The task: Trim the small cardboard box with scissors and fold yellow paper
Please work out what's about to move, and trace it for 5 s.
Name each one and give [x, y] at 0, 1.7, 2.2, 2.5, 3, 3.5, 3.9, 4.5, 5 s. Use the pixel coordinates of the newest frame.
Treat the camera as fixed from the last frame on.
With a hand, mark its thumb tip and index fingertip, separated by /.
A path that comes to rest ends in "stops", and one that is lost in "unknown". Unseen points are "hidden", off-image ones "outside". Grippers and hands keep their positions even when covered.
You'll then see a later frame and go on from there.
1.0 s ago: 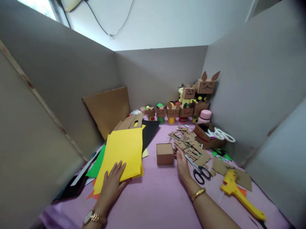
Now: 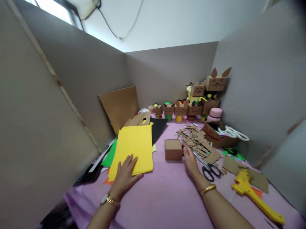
right hand: [184, 147]/[181, 143] [182, 148]/[178, 145] [184, 146]/[182, 142] [155, 169]/[155, 148] [145, 174]/[139, 168] [145, 176]/[139, 168] [140, 180]/[139, 166] [142, 172]/[140, 169] [145, 167]/[140, 167]

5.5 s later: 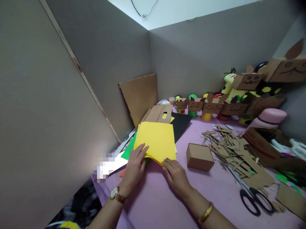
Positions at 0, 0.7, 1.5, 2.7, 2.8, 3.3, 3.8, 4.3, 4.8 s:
yellow paper sheet: [155, 142] [155, 145] [152, 146] [143, 155] [143, 154] [142, 152] [140, 149] [134, 148] [133, 147]
stack of yellow paper: [155, 144] [155, 146] [152, 147] [143, 156] [143, 156] [142, 153] [141, 149] [137, 148] [137, 148]
left hand: [141, 159]/[149, 149] [133, 164]/[144, 158] [127, 162]/[137, 158] [114, 164]/[123, 159] [113, 164]/[122, 160] [142, 168]/[144, 153] [144, 171]/[150, 159] [131, 164]/[133, 168] [132, 164]/[133, 171]
right hand: [164, 168]/[160, 164] [165, 170]/[160, 165] [168, 175]/[160, 163] [165, 170]/[160, 162] [165, 169]/[159, 162] [165, 167]/[159, 162] stops

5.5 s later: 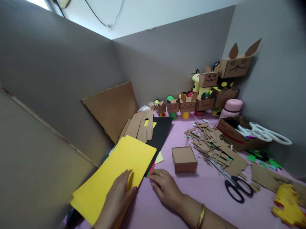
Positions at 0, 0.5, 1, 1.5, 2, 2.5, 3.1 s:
yellow paper sheet: [117, 176] [117, 176] [113, 173] [113, 175] [112, 177] [112, 177] [108, 177]
small cardboard box: [184, 160] [184, 160] [184, 160] [181, 159] [181, 148] stops
left hand: [133, 186]/[131, 171] [132, 184]/[132, 173] [121, 178]/[122, 175] [133, 184]/[136, 183] [136, 188]/[138, 181] [134, 189]/[137, 179] [122, 180]/[128, 175]
right hand: [153, 183]/[147, 181] [154, 184]/[147, 183] [153, 184]/[147, 182] [175, 167]/[172, 144] [175, 154]/[174, 137] [161, 190]/[156, 179] [161, 190]/[155, 183]

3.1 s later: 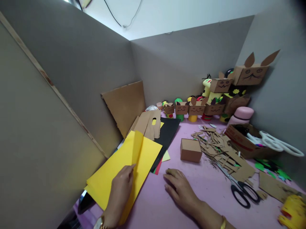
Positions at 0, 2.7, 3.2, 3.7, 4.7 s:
yellow paper sheet: [120, 167] [193, 198] [192, 204] [194, 211] [198, 212]
right hand: [168, 185]/[162, 178] [230, 224]/outside outside outside [212, 189]/[209, 186]

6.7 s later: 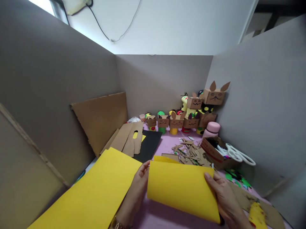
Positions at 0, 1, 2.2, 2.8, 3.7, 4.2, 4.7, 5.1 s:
yellow paper sheet: [182, 189] [179, 188] [180, 191] [179, 190] [176, 186] stops
left hand: [150, 165]/[153, 160] [155, 170]/[154, 174] [150, 170]/[150, 180] [148, 169]/[149, 181] [148, 166]/[147, 171] [149, 166]/[148, 171] stops

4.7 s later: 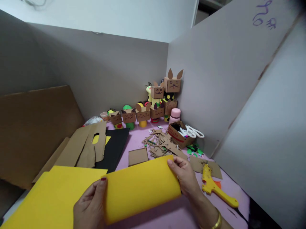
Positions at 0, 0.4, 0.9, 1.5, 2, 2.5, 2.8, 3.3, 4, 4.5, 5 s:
yellow paper sheet: [142, 188] [142, 187] [143, 188] [147, 193] [146, 192] [146, 192] [146, 193] [145, 193] [146, 193] [141, 187] [141, 187]
left hand: [107, 178]/[110, 182] [107, 178]/[110, 182] [109, 179]/[111, 183] [107, 184]/[110, 193] [106, 184]/[109, 195] [104, 184]/[109, 197] [104, 184]/[109, 196] [103, 184]/[108, 197] [103, 184]/[108, 197] [105, 178]/[109, 186] [104, 178]/[109, 185]
right hand: [169, 161]/[165, 162] [169, 159]/[165, 163] [169, 160]/[165, 163] [167, 165]/[165, 165] [167, 167]/[165, 166] [168, 166]/[166, 165] [167, 167]/[165, 165] [166, 168]/[165, 165] [167, 167]/[165, 166] [168, 160]/[164, 164] [168, 159]/[165, 164]

